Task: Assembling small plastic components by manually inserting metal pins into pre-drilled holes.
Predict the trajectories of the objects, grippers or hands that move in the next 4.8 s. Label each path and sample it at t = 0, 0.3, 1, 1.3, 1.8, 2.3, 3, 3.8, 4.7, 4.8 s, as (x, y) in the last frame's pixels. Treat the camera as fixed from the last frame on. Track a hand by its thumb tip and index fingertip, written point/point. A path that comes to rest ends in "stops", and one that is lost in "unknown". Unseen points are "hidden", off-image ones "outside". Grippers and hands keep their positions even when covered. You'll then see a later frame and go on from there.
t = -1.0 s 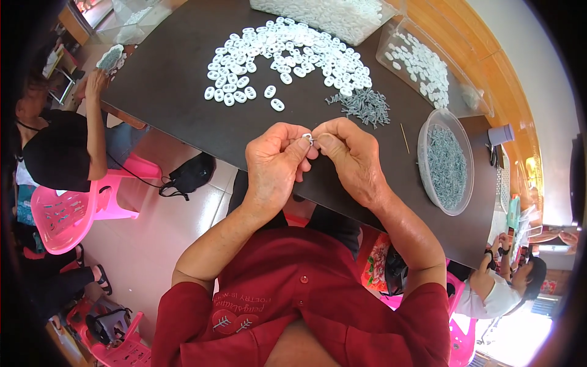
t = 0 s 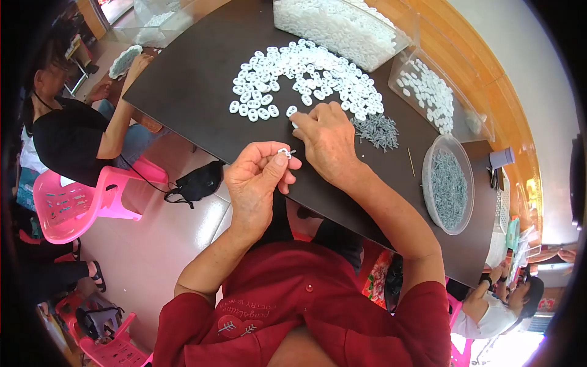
white oval plastic piece: (284, 152) (287, 151) (320, 150) (330, 154) (337, 162) (340, 165) (344, 168) (405, 178) (422, 188) (419, 189)
small gray pin: (293, 151) (295, 150) (329, 150) (337, 154) (343, 160) hidden hidden hidden hidden hidden
white oval plastic piece: (295, 124) (308, 132) (341, 150) (350, 150) (353, 154) (351, 157) (349, 161) (414, 172) (432, 181) (430, 183)
left hand: (281, 152)/(286, 149) (284, 149)/(289, 147) (318, 147)/(322, 147) (329, 153)/(330, 151) (335, 160)/(336, 157) unknown
right hand: (301, 131)/(298, 117) (313, 135)/(306, 124) (343, 153)/(338, 143) (352, 153)/(345, 144) (355, 159)/(349, 146) (354, 162)/(349, 147) (356, 163)/(353, 158) (403, 185)/(415, 166) (415, 196)/(430, 180) (412, 196)/(426, 180)

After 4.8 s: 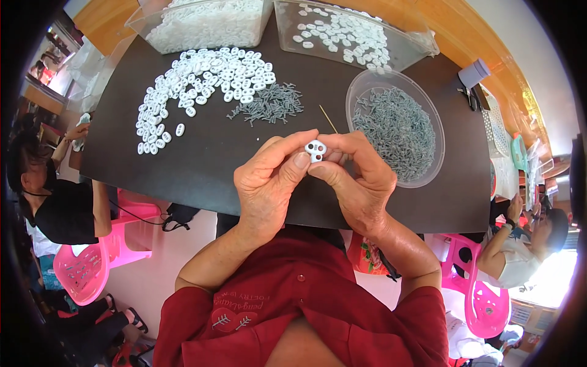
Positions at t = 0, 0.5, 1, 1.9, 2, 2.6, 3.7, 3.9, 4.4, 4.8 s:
white oval plastic piece: (316, 156) (288, 174) (272, 192) (263, 193) (263, 192) (263, 182) hidden hidden hidden hidden
white oval plastic piece: (316, 147) (287, 169) (271, 186) (262, 188) (262, 188) (264, 178) hidden hidden hidden hidden
left hand: (307, 155)/(311, 132) (279, 176)/(284, 156) (259, 192)/(265, 174) (247, 198)/(255, 178) (248, 197)/(256, 177) (249, 183)/(258, 166) (183, 104)/(180, 102) (185, 102)/(182, 99) (182, 110)/(178, 107) (208, 146)/(206, 146)
right hand: (315, 167)/(320, 143) (288, 182)/(293, 163) (273, 198)/(279, 180) (257, 193)/(269, 181) (257, 192)/(268, 180) (262, 179)/(267, 171) (318, 65)/(310, 57) (306, 89)/(298, 81) (259, 128)/(263, 126) (254, 130)/(256, 129)

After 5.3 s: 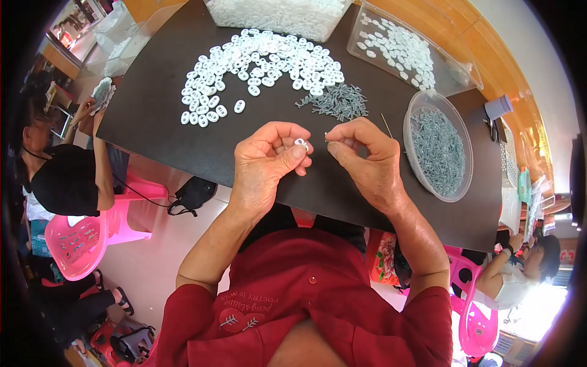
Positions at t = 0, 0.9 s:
white oval plastic piece: (301, 144) (314, 149)
small gray pin: (326, 137) (323, 152)
right hand: (336, 147)/(334, 136) (331, 159)/(329, 145)

